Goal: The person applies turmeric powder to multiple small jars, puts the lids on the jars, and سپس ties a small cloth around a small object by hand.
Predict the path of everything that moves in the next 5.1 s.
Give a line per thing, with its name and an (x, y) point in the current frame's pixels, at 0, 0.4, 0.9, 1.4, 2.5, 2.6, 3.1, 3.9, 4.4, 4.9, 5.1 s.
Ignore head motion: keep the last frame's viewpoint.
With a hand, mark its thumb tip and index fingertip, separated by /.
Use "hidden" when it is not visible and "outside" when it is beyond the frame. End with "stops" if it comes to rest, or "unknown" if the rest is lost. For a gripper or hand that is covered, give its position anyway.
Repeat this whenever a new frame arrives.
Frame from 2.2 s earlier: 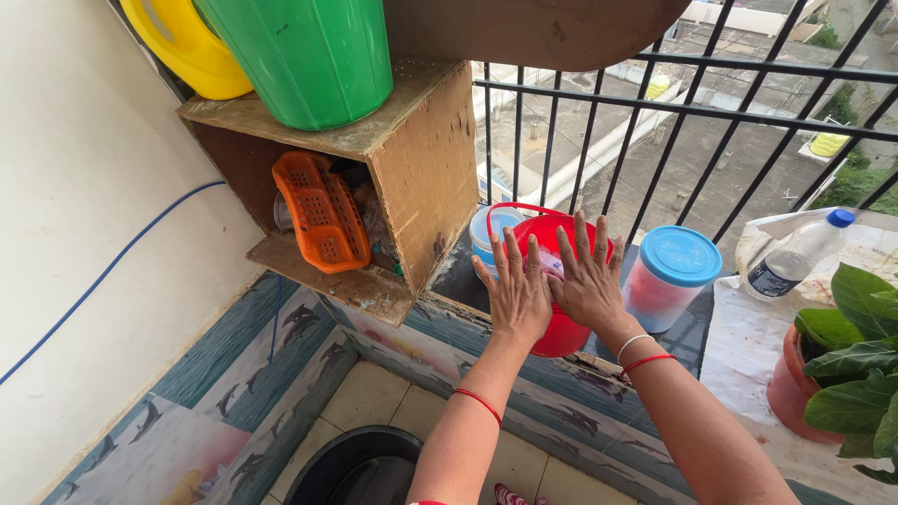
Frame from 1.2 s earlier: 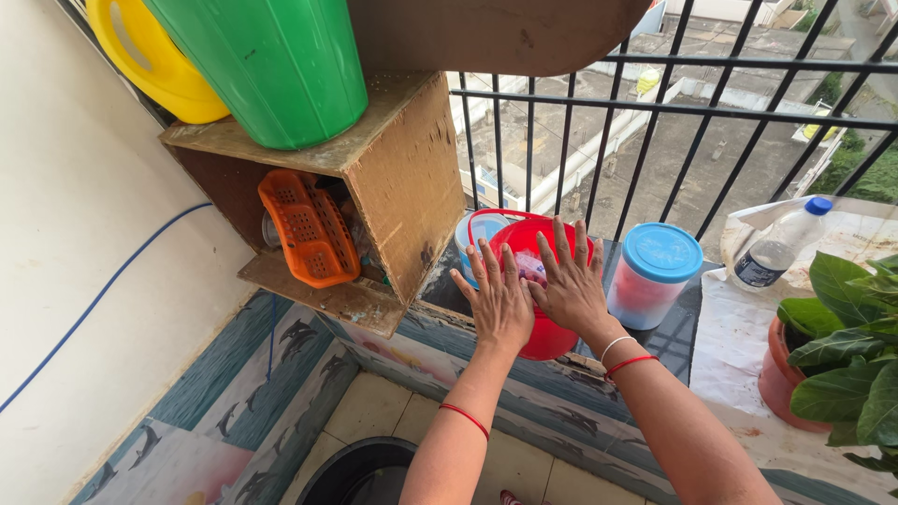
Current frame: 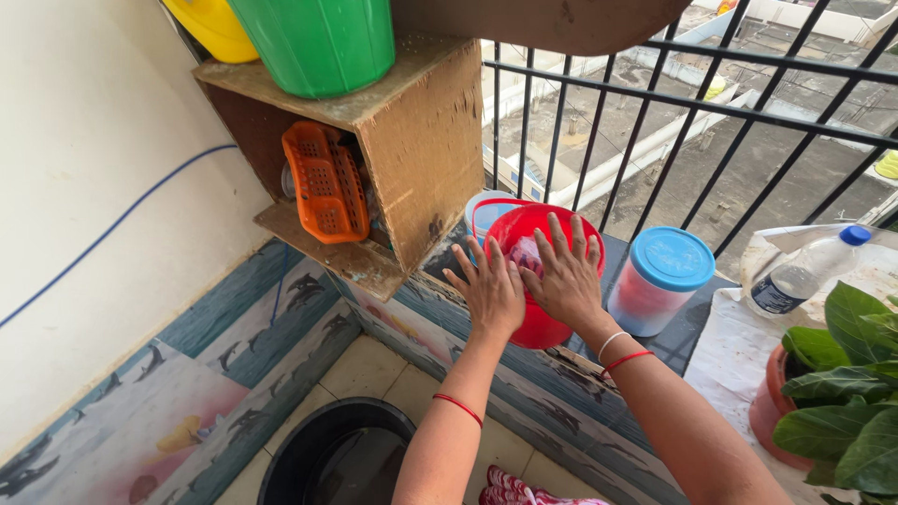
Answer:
red plastic bucket: (540, 275) (540, 275) (540, 275) (546, 269) (541, 273) (541, 278) (549, 316) (650, 473) outside outside outside
white printed plastic bag: (525, 255) (525, 255) (525, 255) (525, 255) (524, 274) (525, 277) (534, 318) (646, 488) outside outside outside
left hand: (512, 264)/(488, 237) (513, 260)/(489, 237) (526, 268)/(499, 239) (516, 258)/(488, 251) (506, 295)/(500, 275) (505, 297)/(500, 277) (514, 335)/(509, 305) (597, 476)/(592, 436) outside outside outside
right hand: (522, 272)/(540, 230) (535, 266)/(537, 239) (577, 256)/(570, 240) (547, 280)/(553, 278) (534, 340)/(549, 327) (532, 342)/(547, 329) (544, 388)/(563, 376) outside outside outside outside

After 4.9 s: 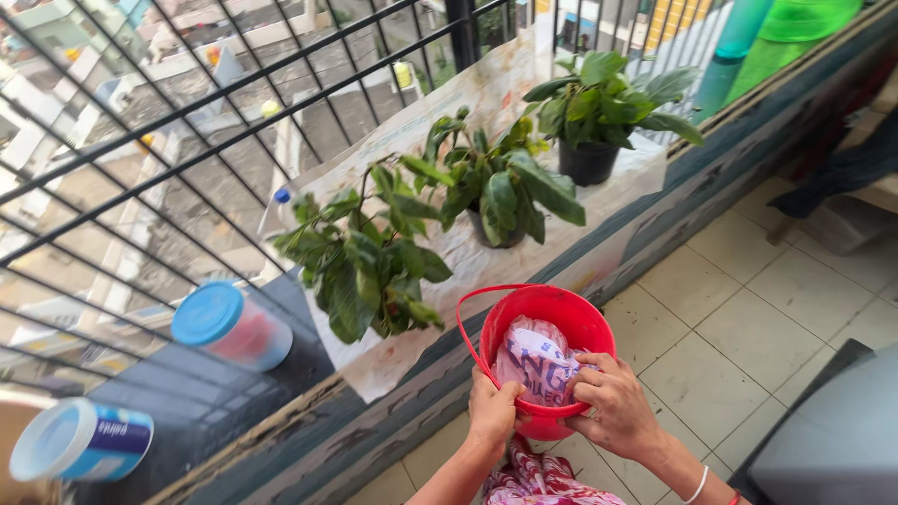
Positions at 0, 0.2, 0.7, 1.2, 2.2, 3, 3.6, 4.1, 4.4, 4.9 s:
red plastic bucket: (547, 358) (566, 329) (595, 267) (631, 244) (790, 156) (790, 75) (798, 11) (746, 4) outside (707, 7)
white printed plastic bag: (539, 362) (556, 332) (584, 270) (622, 247) (781, 160) (782, 81) (791, 24) (736, 16) (723, 8) (701, 17)
left hand: (518, 385)/(498, 369) (536, 353)/(517, 337) (564, 290)/(548, 276) (609, 269)/(598, 262) (757, 182)/(731, 179) (762, 98)/(737, 97) (778, 43)/(743, 46) (719, 33)/(691, 35) (703, 22)/(679, 27) (685, 22)/(662, 29)
right hand: (567, 426)/(577, 404) (584, 389)/(591, 369) (607, 319)/(617, 304) (661, 285)/(663, 264) (825, 196)/(831, 177) (814, 114)/(825, 94) (833, 46)/(840, 23) (768, 36)/(777, 20) (754, 26)/(760, 11) outside

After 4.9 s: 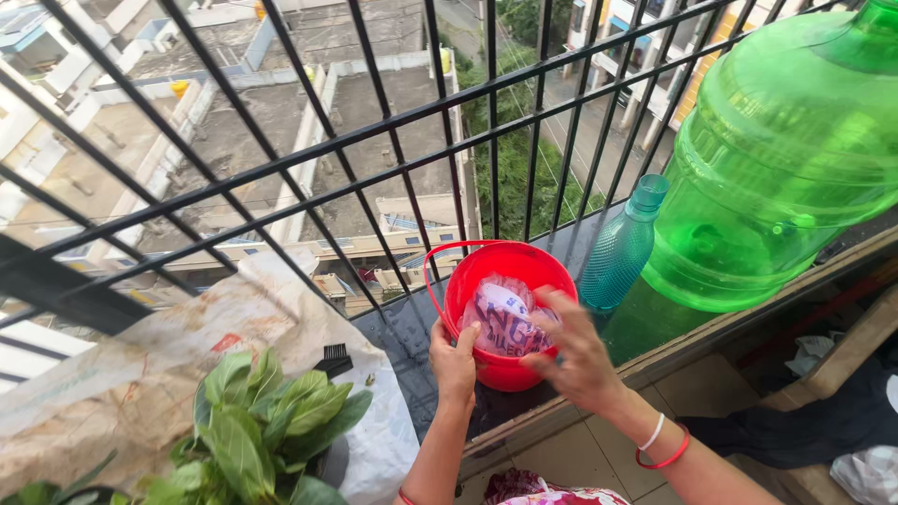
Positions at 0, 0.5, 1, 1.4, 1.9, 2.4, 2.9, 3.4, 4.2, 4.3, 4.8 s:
red plastic bucket: (509, 311) (526, 283) (543, 243) (554, 231) (540, 239) stops
white printed plastic bag: (507, 317) (525, 292) (540, 248) (553, 235) (541, 243) stops
left hand: (474, 324)/(456, 309) (493, 315)/(475, 308) (515, 281)/(491, 275) (529, 265)/(498, 262) (647, 307)/(651, 316) (710, 344)/(698, 368) (701, 346)/(713, 382) (642, 356)/(640, 353) (610, 345)/(600, 332) (594, 339)/(587, 329) (566, 289)/(526, 260)
right hand: (527, 359)/(533, 319) (589, 302)/(590, 291) (583, 259)/(582, 240) (586, 245)/(589, 220) (619, 224)/(619, 221) (616, 235)/(612, 237) (647, 246)/(652, 249) (578, 321)/(570, 318) (521, 423)/(472, 380) (517, 397)/(489, 346) (595, 203)/(622, 190)

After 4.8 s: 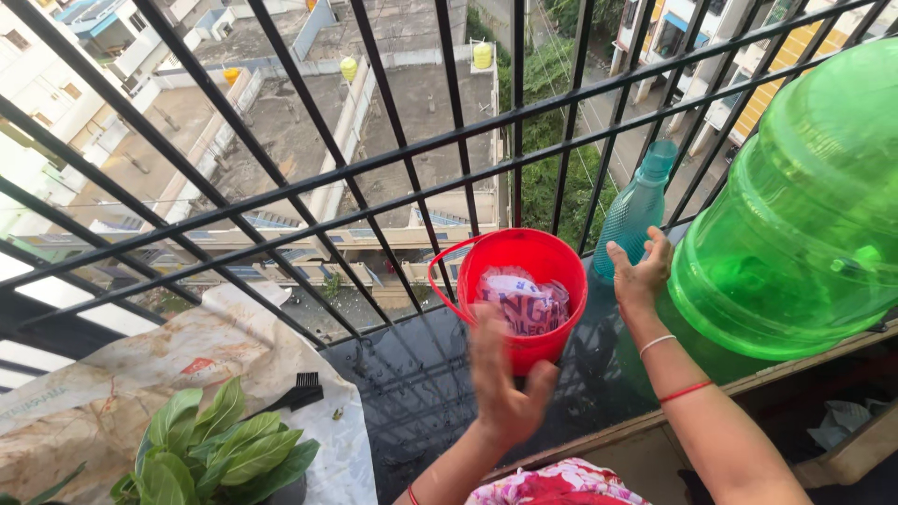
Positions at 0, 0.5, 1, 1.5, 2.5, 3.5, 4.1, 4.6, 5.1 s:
red plastic bucket: (522, 297) (522, 297) (522, 297) (522, 297) (522, 297) (522, 297) (545, 282) (589, 262) (592, 264)
white printed plastic bag: (523, 303) (523, 303) (523, 303) (523, 303) (523, 303) (523, 303) (536, 284) (580, 262) (580, 266)
teal water bottle: (633, 216) (625, 238) (685, 348) outside outside outside hidden hidden hidden
left hand: (547, 364)/(501, 325) (606, 373)/(594, 323) (668, 422)/(648, 358) (882, 455)/(865, 387) outside/(887, 275) (611, 397)/(624, 340) (507, 302)/(478, 275) (524, 234)/(521, 226) (541, 279)/(512, 257)
right hand: (610, 243)/(645, 229) (605, 240)/(665, 215) (655, 355)/(721, 331) (885, 383)/outside outside (621, 338)/(625, 308) (553, 314)/(556, 308) (566, 308)/(562, 302) (592, 308)/(590, 297)

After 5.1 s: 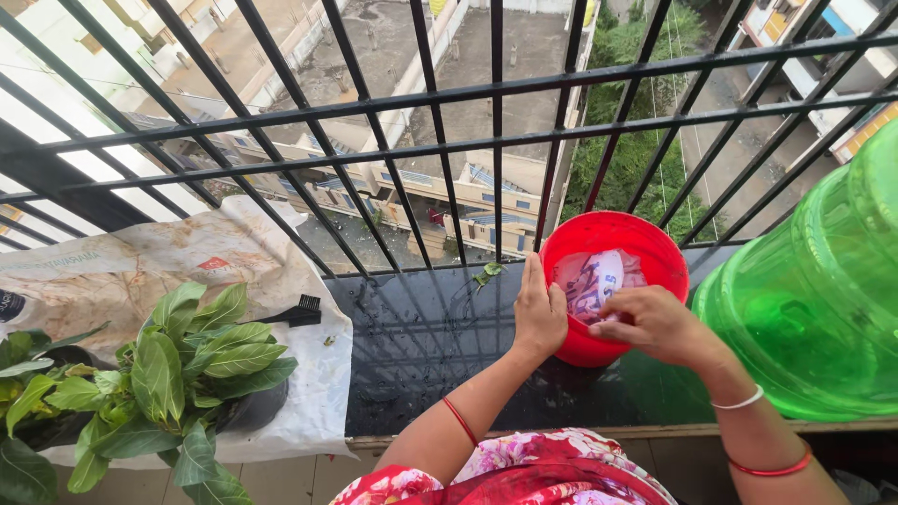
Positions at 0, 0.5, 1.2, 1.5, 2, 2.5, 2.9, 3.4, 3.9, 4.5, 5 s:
red plastic bucket: (610, 286) (616, 283) (622, 282) (619, 285) (624, 285) (626, 285) (623, 288) (618, 282) (618, 291) (630, 321) (610, 297)
white printed plastic bag: (599, 283) (603, 287) (609, 283) (606, 286) (611, 280) (603, 285) (605, 286) (606, 278) (616, 279) (640, 236) (500, 275)
left hand: (555, 285)/(532, 255) (557, 260)/(546, 232) (566, 260)/(555, 238) (566, 262)/(557, 239) (564, 262)/(556, 239) (565, 258)/(556, 236) (573, 274)/(544, 244) (577, 291)/(546, 251) (571, 294)/(548, 254) (557, 298)/(542, 244) (451, 306)/(389, 262)
right hand: (598, 330)/(599, 317) (633, 292)/(612, 255) (628, 268)/(615, 260) (624, 263)/(617, 257) (637, 254)/(631, 241) (614, 273)/(606, 263) (631, 293)/(610, 239) (630, 264)/(615, 257) (647, 243)/(635, 239) (717, 165)/(697, 159) (545, 182)/(532, 181)

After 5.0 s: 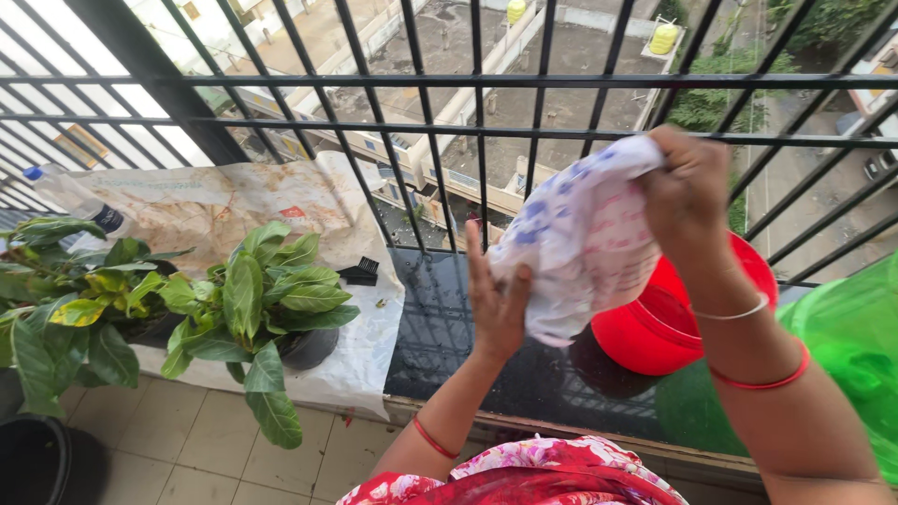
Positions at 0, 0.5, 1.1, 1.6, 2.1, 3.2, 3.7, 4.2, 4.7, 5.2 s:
white printed plastic bag: (578, 245) (510, 309) (509, 322) (520, 321) (513, 327) (521, 323) (517, 323) (518, 333) (508, 331) (517, 319)
left hand: (526, 267)/(469, 223) (465, 299)/(453, 272) (445, 295)/(457, 292) (478, 308)/(473, 282) (458, 297)/(469, 307) (493, 276)/(492, 289) (483, 276)/(488, 287) (455, 265)/(465, 268) (498, 295)/(495, 289) (466, 317)/(472, 283)
right hand: (641, 164)/(628, 161) (533, 271)/(533, 269) (531, 306)/(536, 273) (563, 294)/(563, 283) (553, 292)/(560, 275) (564, 267)/(568, 241) (540, 338)/(528, 330) (551, 387)/(577, 384) (507, 316)/(509, 291) (545, 259)/(540, 262)

